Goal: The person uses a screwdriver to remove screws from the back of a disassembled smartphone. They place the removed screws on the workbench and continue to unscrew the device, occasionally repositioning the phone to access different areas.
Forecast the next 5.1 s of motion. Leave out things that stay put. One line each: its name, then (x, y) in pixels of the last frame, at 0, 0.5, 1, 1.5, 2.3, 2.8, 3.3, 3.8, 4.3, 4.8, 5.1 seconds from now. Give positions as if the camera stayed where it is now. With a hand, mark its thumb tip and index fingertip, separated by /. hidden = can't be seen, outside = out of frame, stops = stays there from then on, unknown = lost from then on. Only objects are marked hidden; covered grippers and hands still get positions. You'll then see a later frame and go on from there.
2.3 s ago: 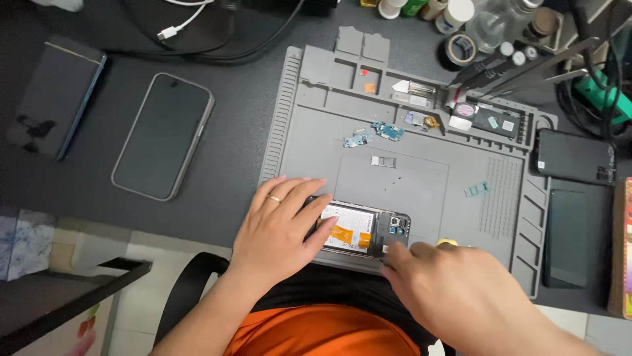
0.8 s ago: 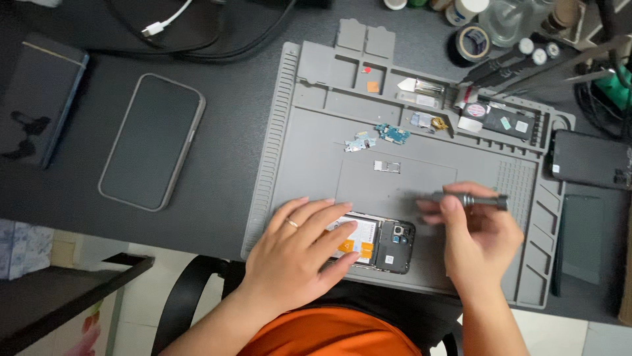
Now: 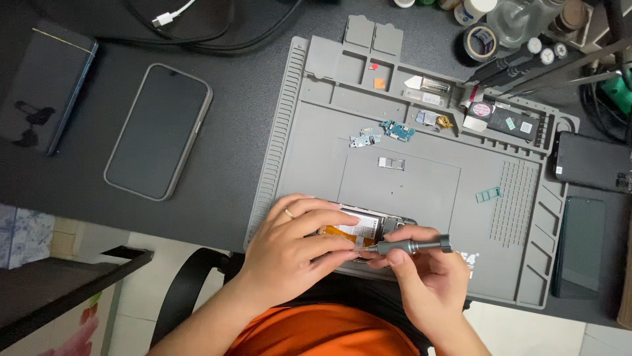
gray precision screwdriver: (407, 246) (402, 252) (466, 236) (452, 233) (450, 218) (449, 223) (446, 224) (428, 232) (417, 224) (431, 225) (431, 226)
left hand: (357, 251)/(351, 247) (356, 248)/(346, 247) (347, 240)/(348, 231) (344, 236)/(347, 232) (346, 239)/(348, 235) (348, 237)/(349, 236) (348, 237)/(349, 236) (349, 236)/(350, 237) (347, 237)/(349, 234) (352, 238)/(348, 227) (353, 236)/(348, 225)
right hand: (393, 251)/(390, 240) (385, 256)/(387, 246) (454, 231)/(452, 227) (436, 229)/(440, 222) (443, 230)/(448, 216) (442, 234)/(452, 222) (441, 236)/(450, 224) (435, 239)/(432, 229) (411, 233)/(454, 243) (413, 240)/(462, 235) (425, 238)/(447, 223)

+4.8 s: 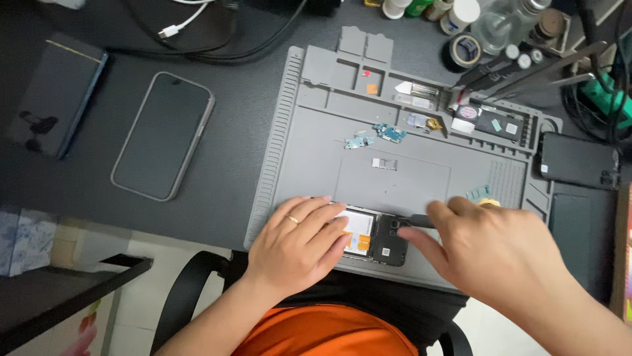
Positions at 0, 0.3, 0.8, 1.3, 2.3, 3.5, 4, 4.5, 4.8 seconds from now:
gray precision screwdriver: (423, 221) (423, 221) (453, 198) (434, 191) (461, 234) (456, 230) (424, 223) (422, 222) (427, 219)
left hand: (347, 233)/(343, 222) (348, 231)/(343, 220) (373, 259)/(371, 235) (377, 254)/(370, 236) (378, 255)/(372, 235) (379, 253)/(374, 234) (377, 254)/(370, 236) stops
right hand: (406, 235)/(451, 229) (417, 233)/(437, 218) (436, 194)/(439, 189) (417, 190)/(415, 189) (450, 231)/(445, 228) (433, 229)/(433, 217) (418, 231)/(455, 238) (412, 233)/(459, 240) (423, 229)/(453, 228)

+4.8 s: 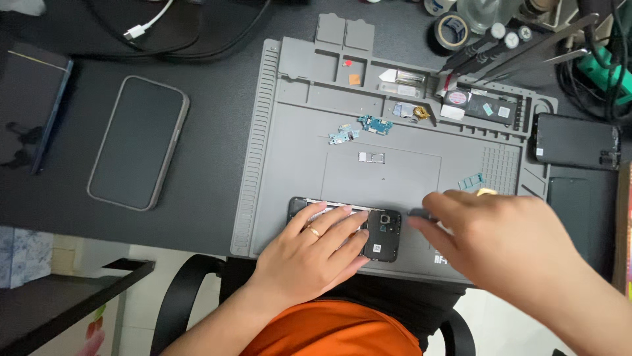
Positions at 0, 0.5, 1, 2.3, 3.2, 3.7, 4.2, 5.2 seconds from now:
gray precision screwdriver: (421, 214) (440, 177) (439, 177) (444, 226) (454, 257) (449, 258) (449, 257) (414, 254)
right hand: (417, 224)/(448, 222) (428, 175)/(424, 173) (425, 175)/(423, 175) (432, 225)/(431, 221) (444, 259)/(443, 249) (432, 259)/(433, 251) (433, 257)/(433, 249) (421, 266)/(421, 256)

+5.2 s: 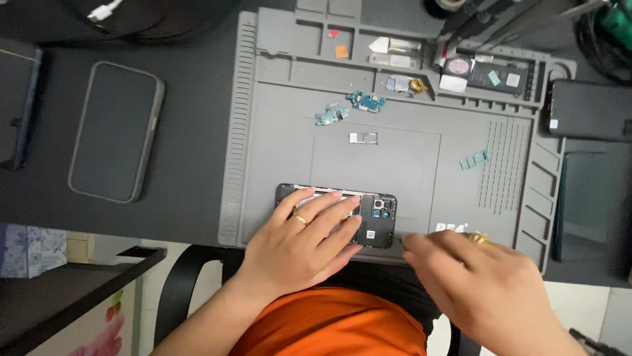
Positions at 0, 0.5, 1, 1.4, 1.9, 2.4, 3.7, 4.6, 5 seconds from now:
gray precision screwdriver: (407, 240) (403, 242) (405, 240) (410, 241) (406, 240) (455, 241) (466, 204) (513, 210) (447, 221)
disassembled smartphone with exposed battery: (335, 216) (335, 216) (335, 216) (335, 216) (335, 216) (335, 216) (356, 235) (340, 199) (339, 197)
left hand: (358, 241)/(355, 219) (358, 243)/(350, 223) (356, 244)/(347, 222) (358, 243)/(353, 221) (360, 241)/(358, 220) (359, 240)/(356, 218) (382, 263)/(392, 216) (316, 195)/(272, 131) (377, 243)/(371, 218)
right hand: (414, 252)/(414, 243) (398, 262)/(441, 270) (404, 260)/(427, 241) (397, 253)/(445, 267) (395, 252)/(436, 263) (431, 251)/(450, 238) (459, 194)/(462, 190) (512, 207)/(516, 204) (432, 220)/(433, 211)

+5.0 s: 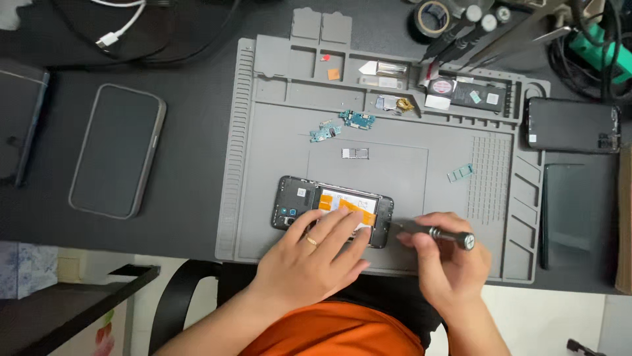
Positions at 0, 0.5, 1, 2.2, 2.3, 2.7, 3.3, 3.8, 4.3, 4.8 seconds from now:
gray precision screwdriver: (434, 233) (423, 241) (390, 223) (400, 245) (398, 244) (385, 242) hidden hidden (395, 244) (398, 245)
left hand: (368, 256)/(362, 232) (366, 247)/(361, 228) (361, 254)/(358, 234) (351, 249)/(340, 252) (350, 248)/(341, 251) (351, 245)/(341, 248) (344, 238)/(348, 241) (348, 238)/(347, 242) stops
right hand: (421, 233)/(421, 223) (398, 233)/(396, 223) (399, 234)/(405, 226) (400, 247)/(397, 242) (397, 245)/(399, 241) (395, 247)/(395, 245) (386, 248)/(385, 219) (412, 246)/(393, 242) (398, 251)/(399, 244) (401, 250)/(401, 243)

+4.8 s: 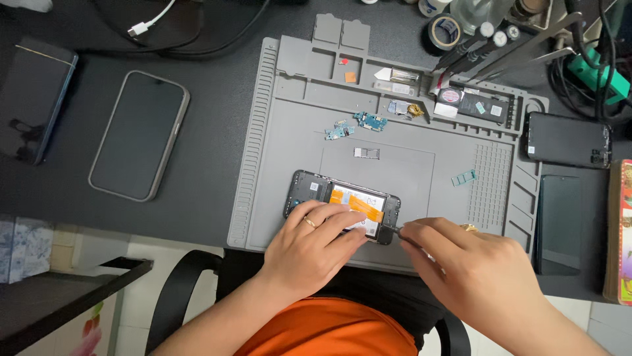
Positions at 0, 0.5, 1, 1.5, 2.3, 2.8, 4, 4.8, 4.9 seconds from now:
gray precision screwdriver: (407, 238) (407, 244) (402, 252) (402, 253) (401, 254) (401, 254) (405, 251) (392, 249) (391, 249)
right hand: (409, 244)/(410, 237) (408, 250)/(407, 242) (399, 255)/(402, 248) (403, 265)/(384, 242) (401, 259)/(401, 251) (395, 256)/(406, 253) (394, 252)/(409, 249) (406, 257)/(391, 244) (397, 261)/(398, 252)

